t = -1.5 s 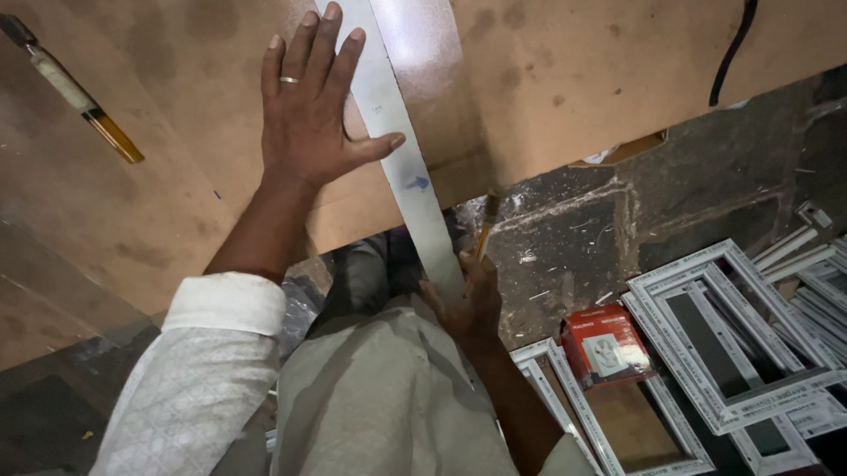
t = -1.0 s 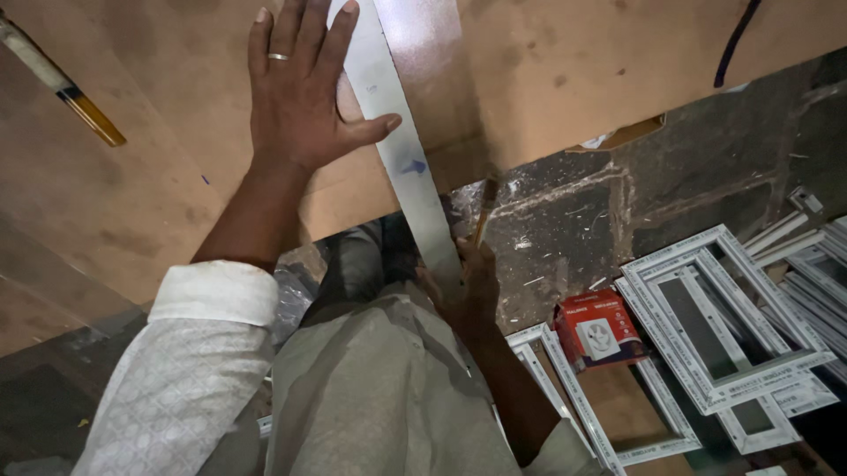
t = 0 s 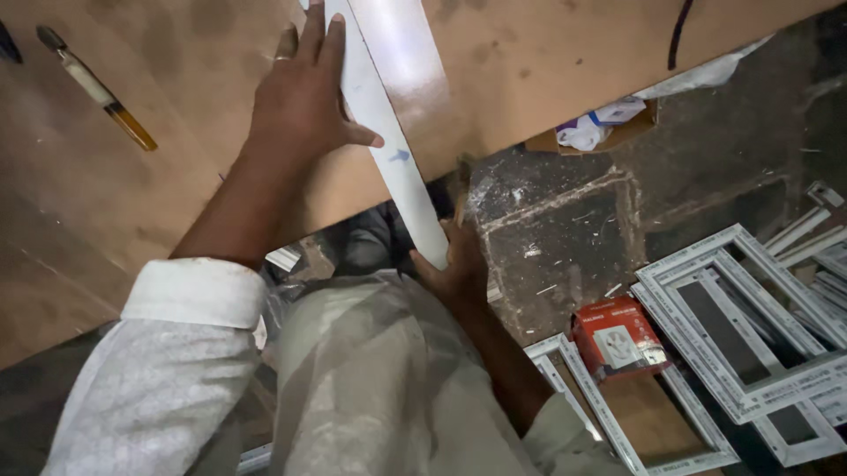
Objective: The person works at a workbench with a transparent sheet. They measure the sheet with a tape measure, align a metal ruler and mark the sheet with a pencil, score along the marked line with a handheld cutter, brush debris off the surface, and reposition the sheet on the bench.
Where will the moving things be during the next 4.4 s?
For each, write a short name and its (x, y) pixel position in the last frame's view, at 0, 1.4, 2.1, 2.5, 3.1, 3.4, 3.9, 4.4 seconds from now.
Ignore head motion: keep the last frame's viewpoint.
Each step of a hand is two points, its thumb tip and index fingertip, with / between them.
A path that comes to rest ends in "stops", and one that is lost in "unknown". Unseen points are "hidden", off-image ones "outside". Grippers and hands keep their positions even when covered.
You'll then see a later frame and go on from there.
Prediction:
long metal ruler: (386, 130) (398, 169) (399, 168) (402, 179) (398, 167) (394, 157) (394, 156) (390, 136)
small brush with white handle: (461, 198) outside (422, 94) (451, 144) (409, 24) outside outside outside
left hand: (374, 146)/(335, 17) (381, 145)/(343, 16) (371, 140)/(334, 10) (369, 143)/(330, 10) (375, 145)/(336, 17) (378, 147)/(340, 21) (375, 144)/(335, 18) (293, 106)/(322, 12)
right hand: (416, 254)/(443, 222) outside (449, 113)/(440, 99) (481, 161)/(467, 141) (431, 45)/(427, 27) outside (522, 23)/(540, 9) (347, 11)/outside

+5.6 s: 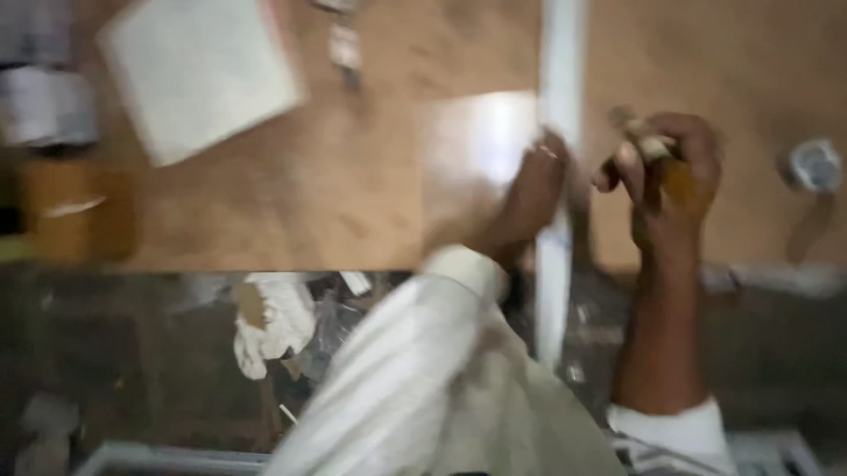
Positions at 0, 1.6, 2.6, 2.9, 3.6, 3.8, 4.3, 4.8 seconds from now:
long metal ruler: (557, 185) (561, 244) (561, 243) (561, 243) (554, 256) (553, 257) (558, 260) (563, 196)
glass cutter with amber handle: (658, 152) (622, 116) hidden hidden (594, 231) (595, 252) (624, 286) (569, 348)
left hand: (540, 208)/(551, 138) (540, 235)/(561, 143) (543, 232)/(564, 144) (543, 232)/(563, 142) (537, 237)/(561, 142) (536, 237)/(559, 142) (539, 239)/(561, 143) (553, 242)/(561, 147)
right hand: (623, 145)/(642, 136) (595, 100)/(590, 98) unknown

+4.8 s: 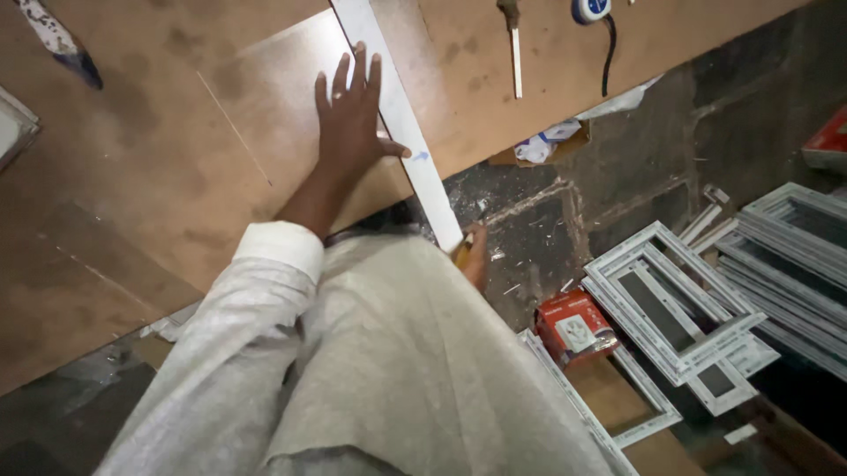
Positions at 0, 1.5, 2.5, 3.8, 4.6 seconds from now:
long metal ruler: (394, 112) (619, 82) (581, 73) (597, 174) (597, 174)
glass cutter with amber handle: (464, 249) (604, 149) (580, 147) (522, 211) (458, 206)
transparent glass sheet: (324, 112) (332, 143) (313, 163) (327, 149) (336, 177)
left hand: (406, 162)/(369, 61) (381, 211)/(348, 219) (357, 276)/(356, 270) (337, 228)/(330, 218) (339, 246)/(340, 237)
right hand: (443, 247)/(465, 229) (589, 134)/(589, 117) (565, 137)/(552, 157) (532, 204)/(512, 195) (464, 214)/(453, 206)

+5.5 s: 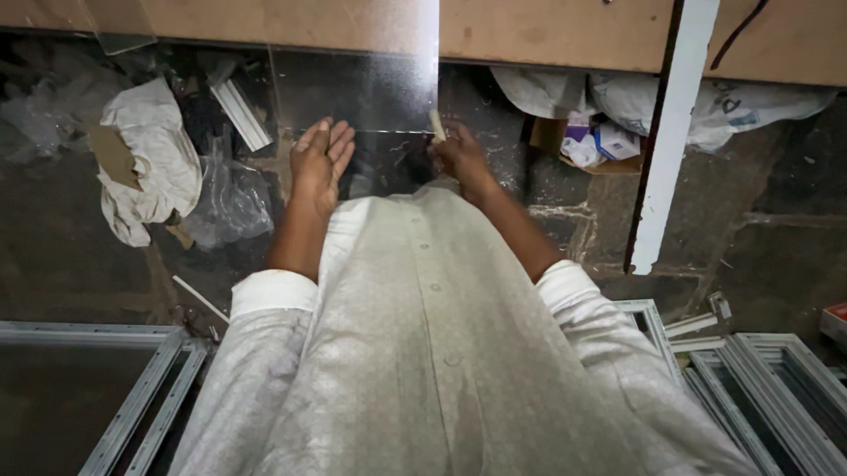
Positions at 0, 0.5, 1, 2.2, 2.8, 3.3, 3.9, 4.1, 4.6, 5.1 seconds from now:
glass cutter with amber handle: (438, 130) (429, 127) (424, 123) (396, 125) (391, 122) (384, 123) (357, 122) (351, 122) (329, 122) (316, 118)
transparent glass sheet: (355, 56) (356, 49) (356, 48) (350, 52) (345, 45) stops
left hand: (324, 123)/(332, 116) (324, 124)/(333, 119) (322, 129)/(325, 122) (305, 125)/(306, 120) (300, 122)/(299, 116) (299, 122)/(298, 118) stops
right hand: (433, 142)/(434, 120) (411, 142)/(410, 131) (407, 144)/(409, 140) (379, 147)/(382, 138) (372, 145)/(375, 136) (367, 147)/(370, 141) (343, 152)/(341, 135) (336, 147)/(340, 136) (323, 149)/(324, 132) (316, 148)/(311, 131)

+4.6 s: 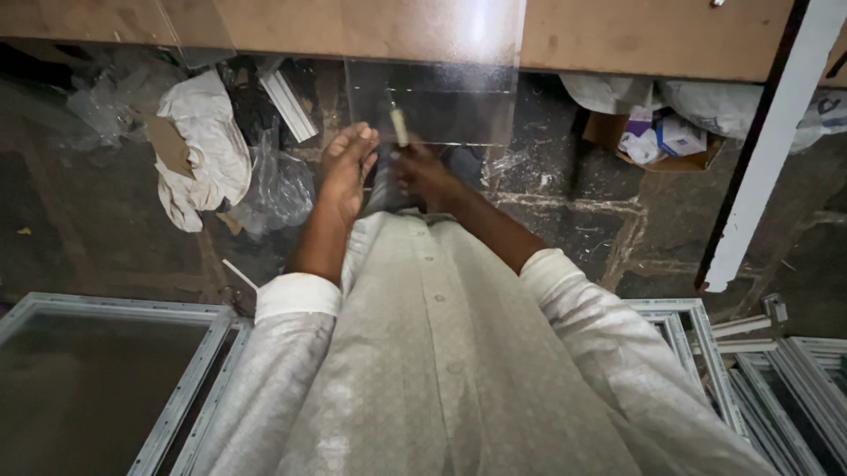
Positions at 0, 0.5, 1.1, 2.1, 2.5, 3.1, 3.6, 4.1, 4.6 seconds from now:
glass cutter with amber handle: (400, 130) (388, 126) (404, 122) outside outside stops
transparent glass sheet: (431, 61) (433, 62) (430, 58) (428, 11) (429, 20) outside stops
narrow glass strip: hidden hidden hidden hidden hidden (432, 114) (428, 134) (428, 104) outside
narrow glass strip: (196, 30) (196, 30) (196, 30) (196, 30) (196, 30) (196, 30) (196, 30) (196, 30) outside
left hand: (368, 129)/(367, 123) (367, 131)/(366, 124) (365, 130)/(364, 123) (364, 121)/(364, 117) (364, 124)/(366, 118) (370, 127)/(369, 121) (354, 156)/(357, 150) (344, 143)/(352, 130) (226, 48)/(223, 33)
right hand: (387, 153)/(387, 135) (381, 153)/(375, 134) (400, 151)/(397, 147) (629, 45)/(664, 27) (503, 119)/(500, 115) (495, 120)/(494, 121) (506, 144)/(503, 140) (533, 69)/(518, 66) (521, 88)/(508, 91)

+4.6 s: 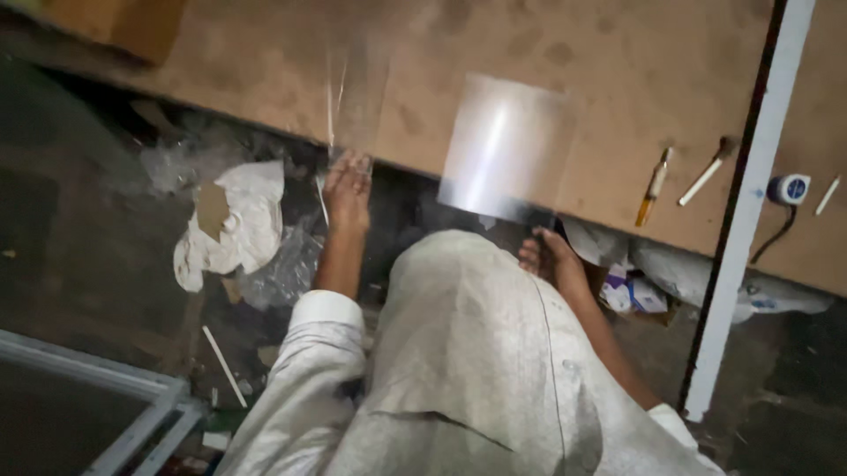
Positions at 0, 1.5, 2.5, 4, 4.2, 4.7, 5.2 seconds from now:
narrow glass strip: (549, 178) (530, 219) (514, 122) (547, 158) (551, 156) (529, 163) (379, 112)
narrow glass strip: (355, 99) (343, 89) (531, 112) (570, 160) (573, 159) (546, 168) (374, 102)
left hand: (352, 161)/(350, 151) (346, 162)/(345, 159) (451, 115)/(446, 107) (494, 151)/(487, 118) (497, 149)/(490, 116) (463, 148)/(461, 138) (314, 129)/(311, 118)
right hand: (550, 233)/(539, 234) (519, 271)/(515, 272) (567, 158)/(582, 133) (603, 182)/(611, 169) (603, 183)/(611, 169) (587, 181)/(591, 167) (442, 111)/(444, 103)

